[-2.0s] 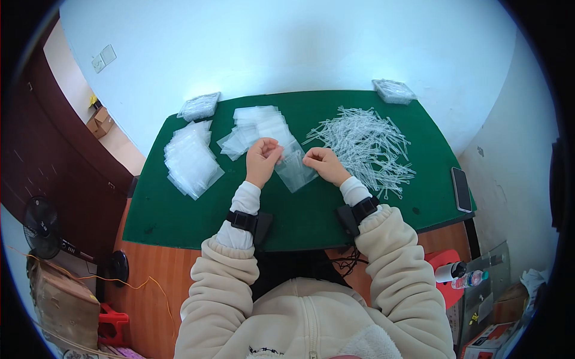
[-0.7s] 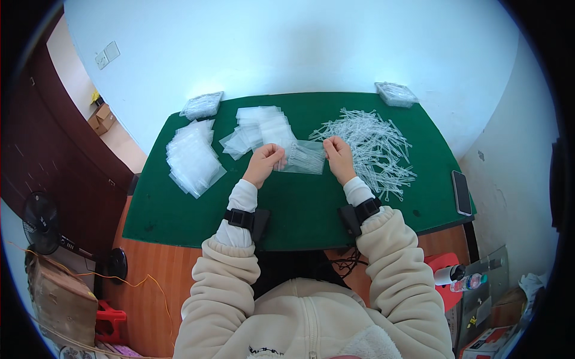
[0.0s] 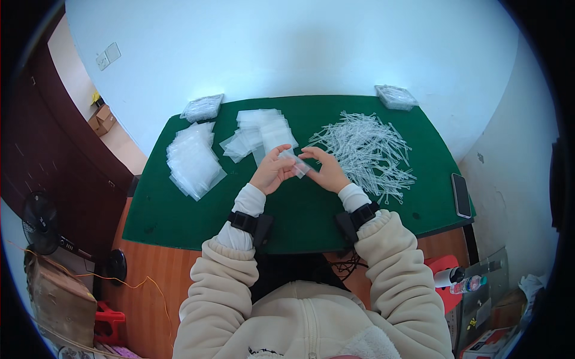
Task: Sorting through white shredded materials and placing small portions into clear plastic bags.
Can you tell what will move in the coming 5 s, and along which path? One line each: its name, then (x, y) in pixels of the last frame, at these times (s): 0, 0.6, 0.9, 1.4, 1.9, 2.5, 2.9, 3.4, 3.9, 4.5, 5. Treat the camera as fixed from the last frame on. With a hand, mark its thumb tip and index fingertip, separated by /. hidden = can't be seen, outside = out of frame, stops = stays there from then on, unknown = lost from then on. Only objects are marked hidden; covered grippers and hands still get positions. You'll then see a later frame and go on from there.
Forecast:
clear zip bag with white plastic ties: (295, 163) (299, 181) (300, 176) (298, 167) (306, 186) (308, 191) (313, 179) (313, 187) (311, 185) (312, 181) (316, 188)
left hand: (291, 158)/(290, 146) (289, 157)/(288, 158) (291, 161)/(289, 165) (280, 153)/(280, 158) (295, 168)/(293, 172) (302, 170)/(301, 172) (296, 167)/(294, 168) (299, 171)/(296, 169) (296, 169)/(292, 169) (294, 167)/(290, 167) unknown
right hand: (305, 168)/(305, 151) (303, 186)/(299, 179) (305, 170)/(304, 169) (314, 157)/(316, 163) (313, 155)/(314, 162) (306, 167)/(306, 170) (314, 157)/(314, 157) (307, 169)/(307, 168) (313, 164)/(314, 164) (317, 161)/(318, 161) (309, 169)/(311, 168)

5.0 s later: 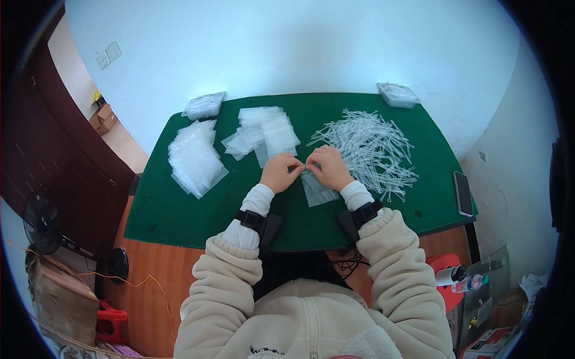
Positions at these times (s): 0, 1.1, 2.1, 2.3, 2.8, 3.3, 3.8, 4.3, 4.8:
clear zip bag with white plastic ties: (318, 186) (312, 179) (319, 180) (317, 175) (305, 184) (312, 189) (315, 177) (317, 185) (306, 192)
right hand: (311, 167)/(312, 165) (320, 157)/(322, 156) (322, 153)/(323, 155) (322, 150)/(321, 154) (313, 157)/(311, 159) (311, 157)/(310, 162) (317, 152)/(317, 155) (313, 166)/(314, 165) (311, 168)/(312, 167)

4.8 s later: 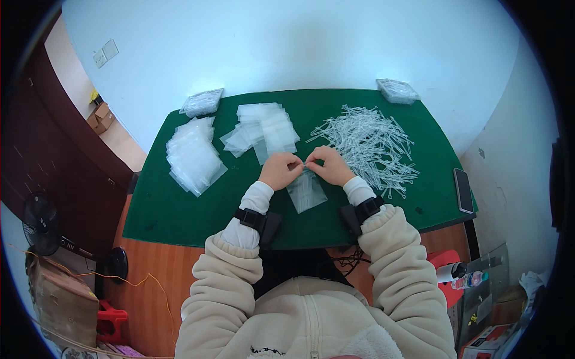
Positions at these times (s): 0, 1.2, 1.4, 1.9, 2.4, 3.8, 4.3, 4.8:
clear zip bag with white plastic ties: (306, 188) (318, 179) (315, 185) (318, 176) (319, 184) (312, 181) stops
right hand: (311, 164)/(312, 163) (318, 156)/(319, 156) (311, 161)/(312, 161) (321, 147)/(321, 149) (312, 158)/(310, 156) (318, 159)/(318, 158) (312, 162)/(314, 159) (311, 163)/(313, 161)

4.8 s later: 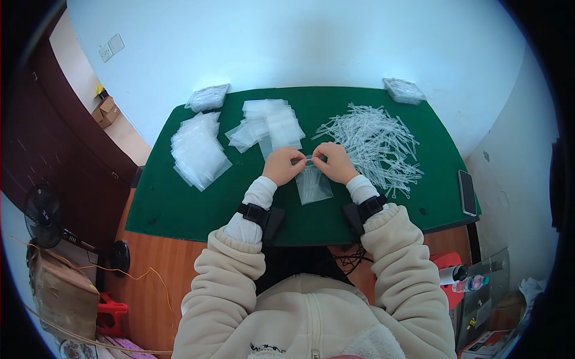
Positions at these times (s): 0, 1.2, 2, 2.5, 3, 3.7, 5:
clear zip bag with white plastic ties: (314, 180) (318, 171) (311, 154) (311, 159) (294, 164) hidden (207, 177)
left hand: (304, 162)/(302, 161) (298, 157)/(295, 157) (289, 145)/(290, 148) (283, 136)/(286, 137) (282, 157)/(279, 159) (238, 186)/(233, 172) outside

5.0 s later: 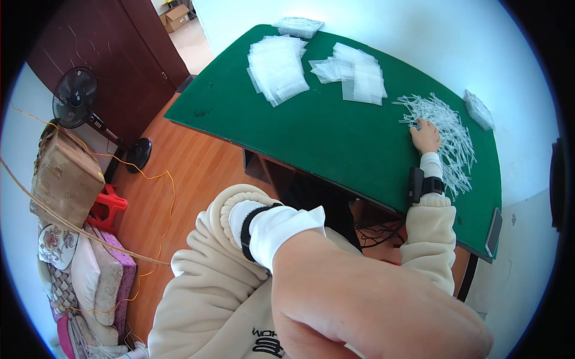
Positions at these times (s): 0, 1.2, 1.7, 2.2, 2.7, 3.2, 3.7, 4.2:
left hand: outside/(405, 356) (342, 358)/outside (367, 344)/outside outside outside outside outside unknown

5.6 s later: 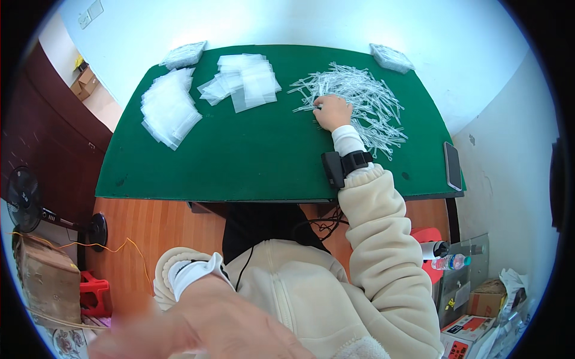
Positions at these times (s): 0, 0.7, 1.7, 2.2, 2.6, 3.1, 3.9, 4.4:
white plastic loop tie: hidden (322, 96) (297, 108) (297, 108) (298, 100) (284, 90) (263, 96) (270, 98)
right hand: (318, 112)/(318, 106) (327, 91)/(322, 87) (300, 101)/(299, 95) (299, 104)/(297, 101) (307, 94)/(304, 92) (302, 91)/(297, 87) (296, 115)/(292, 113) (301, 109)/(300, 109)

